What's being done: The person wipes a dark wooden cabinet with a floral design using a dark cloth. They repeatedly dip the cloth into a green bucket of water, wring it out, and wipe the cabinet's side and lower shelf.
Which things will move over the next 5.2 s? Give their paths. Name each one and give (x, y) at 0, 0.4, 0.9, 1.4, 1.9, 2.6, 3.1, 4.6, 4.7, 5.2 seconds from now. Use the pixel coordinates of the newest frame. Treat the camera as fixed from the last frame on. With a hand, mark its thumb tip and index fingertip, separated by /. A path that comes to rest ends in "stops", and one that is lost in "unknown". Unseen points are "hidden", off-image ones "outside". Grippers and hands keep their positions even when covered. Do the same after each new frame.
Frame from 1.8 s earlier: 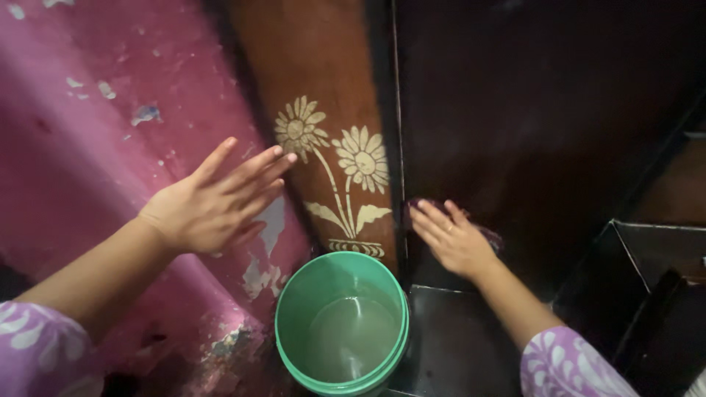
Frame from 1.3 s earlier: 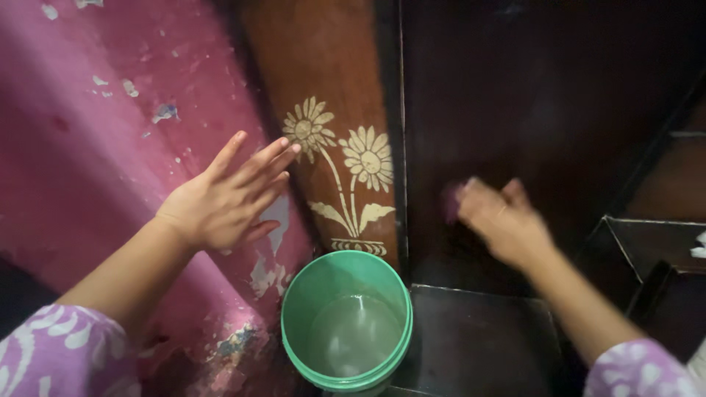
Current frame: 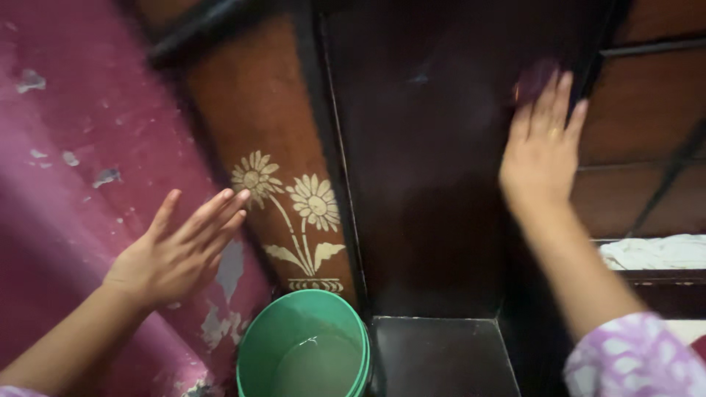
dark maroon cloth: (536, 84) (500, 251) (489, 302) (400, 309) (439, 260) (428, 270) (394, 266) (388, 297) (392, 304) (381, 295)
left hand: (221, 259)/(246, 210) (216, 256)/(250, 213) (219, 252)/(251, 211) (220, 249)/(248, 211) (217, 244)/(241, 202) (219, 248)/(236, 216) (220, 263)/(237, 232) (429, 390)/(411, 352) (425, 381)/(409, 347) (415, 369)/(399, 329)
right hand: (517, 138)/(532, 112) (481, 270)/(495, 251) (460, 325)/(486, 300) (400, 327)/(410, 300) (464, 283)/(445, 243) (471, 288)/(425, 262) (441, 266)/(398, 261) (386, 309)/(380, 296) (386, 313)/(384, 310) (402, 322)/(393, 307)

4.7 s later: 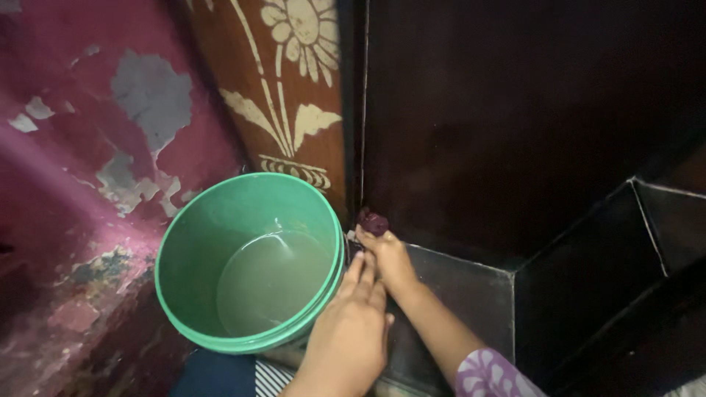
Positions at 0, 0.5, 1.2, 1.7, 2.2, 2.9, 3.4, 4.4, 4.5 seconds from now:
dark maroon cloth: (373, 224) (363, 212) (494, 187) outside outside (370, 106) (363, 169) (372, 234) (373, 231)
left hand: (388, 325)/(378, 280) (379, 308)/(371, 256) (384, 296)/(385, 244) (356, 261)/(352, 203) (332, 252)/(331, 200) (329, 244)/(313, 192) (331, 236)/(316, 192) (338, 237)/(318, 196) (337, 237)/(317, 196)
right hand: (363, 233)/(362, 229) (380, 248)/(374, 229) (504, 212)/(509, 211) outside (592, 11)/outside (410, 160)/(377, 124) (392, 213)/(368, 187) (368, 264)/(355, 244) (360, 258)/(350, 238)

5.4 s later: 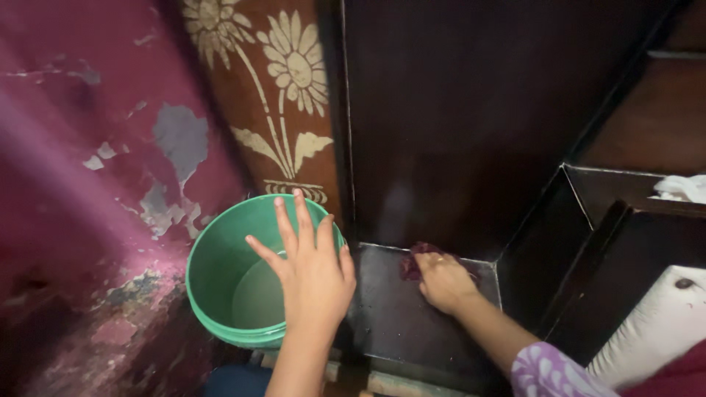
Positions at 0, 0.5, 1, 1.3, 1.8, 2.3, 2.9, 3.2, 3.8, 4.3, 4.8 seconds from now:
dark maroon cloth: (422, 260) (437, 261) (391, 200) (389, 231) (388, 171) (416, 251) (412, 252) (400, 280) (308, 212) (292, 286) (271, 274)
left hand: (343, 248)/(325, 218) (345, 250)/(325, 218) (347, 248)/(325, 214) (345, 246)/(325, 214) (345, 243)/(324, 205) (348, 246)/(325, 199) (354, 244)/(327, 193) (348, 258)/(322, 213) (240, 334)/(186, 293) (192, 315)/(156, 282) (232, 302)/(195, 266)
right hand: (424, 279)/(424, 261) (445, 259)/(444, 247) (402, 200)/(394, 190) (394, 255)/(393, 248) (415, 138)/(411, 135) (418, 241)/(413, 235) (404, 280)/(407, 246) (410, 288)/(401, 279) (317, 225)/(325, 194) (294, 273)/(277, 278) (256, 248)/(253, 241)

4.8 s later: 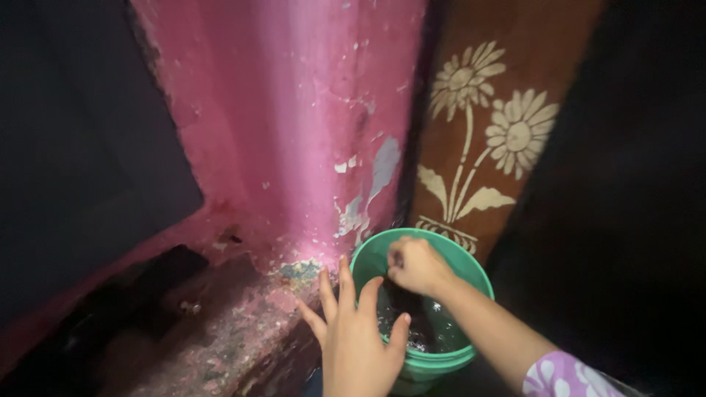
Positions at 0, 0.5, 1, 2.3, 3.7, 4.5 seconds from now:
dark maroon cloth: (404, 300) (416, 329) (419, 265) (419, 259) (408, 268) (410, 276)
left hand: (405, 319)/(375, 274) (404, 297)/(378, 250) (456, 292)/(408, 236) (422, 247)/(418, 244) (405, 235)/(410, 268) (440, 275)/(443, 244)
right hand: (396, 271)/(394, 264) (412, 309)/(398, 310) (429, 244)/(425, 234) (442, 224)/(435, 251) (395, 288)/(403, 272) (399, 310)/(397, 285)

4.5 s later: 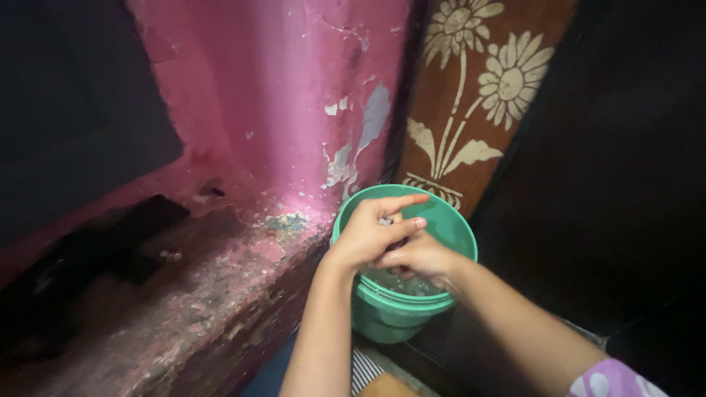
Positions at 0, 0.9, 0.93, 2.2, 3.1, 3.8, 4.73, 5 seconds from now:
dark maroon cloth: (389, 229) hidden hidden (485, 228) (484, 213) (415, 190) (611, 51) (561, 47)
left hand: (419, 226)/(423, 198) (377, 190)/(365, 180) (377, 190)/(365, 180) (399, 223)/(393, 197) (384, 218)/(384, 200) (378, 196)/(359, 168) (407, 236)/(401, 205) (410, 263)/(395, 239)
right hand: (378, 263)/(378, 242) (372, 230)/(379, 221) (372, 230)/(379, 221) (491, 235)/(498, 229) (631, 119)/(605, 118) (506, 195)/(502, 191) (602, 65)/outside (565, 72)/(594, 22)

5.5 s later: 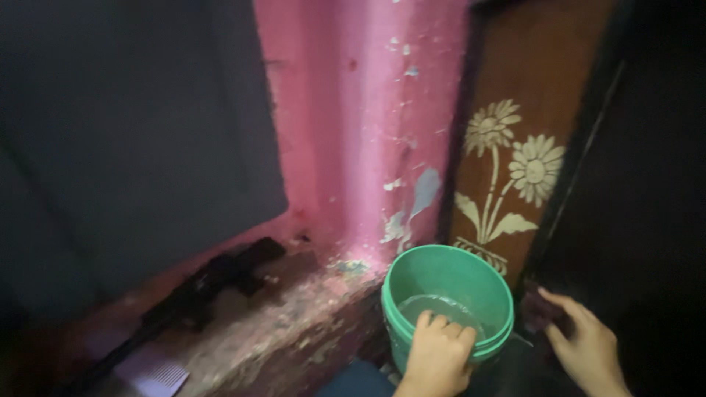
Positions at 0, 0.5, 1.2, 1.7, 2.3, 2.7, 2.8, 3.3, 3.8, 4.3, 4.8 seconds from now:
dark maroon cloth: (541, 311) (561, 361) (544, 385) outside (488, 378) (454, 267) (454, 280) (469, 319) (554, 310) (529, 325) (555, 360)
green plastic bucket: (447, 309) (429, 342) (371, 385) stops
left hand: (473, 369)/(467, 345) (447, 371)/(445, 350) outside outside (463, 346)/(435, 290) (454, 328)/(415, 275) (454, 327)/(414, 275) (456, 333)/(417, 277) (508, 353)/(472, 279) (525, 369)/(501, 292) (505, 365)/(485, 295)
right hand: (548, 328)/(547, 295) (557, 372)/(549, 336) outside/(550, 366) outside/(529, 370) (500, 389)/(494, 361) (446, 288)/(439, 271) (441, 299)/(436, 283) (478, 343)/(475, 331) (555, 334)/(565, 312) (535, 342)/(534, 322) (559, 385)/(560, 376)

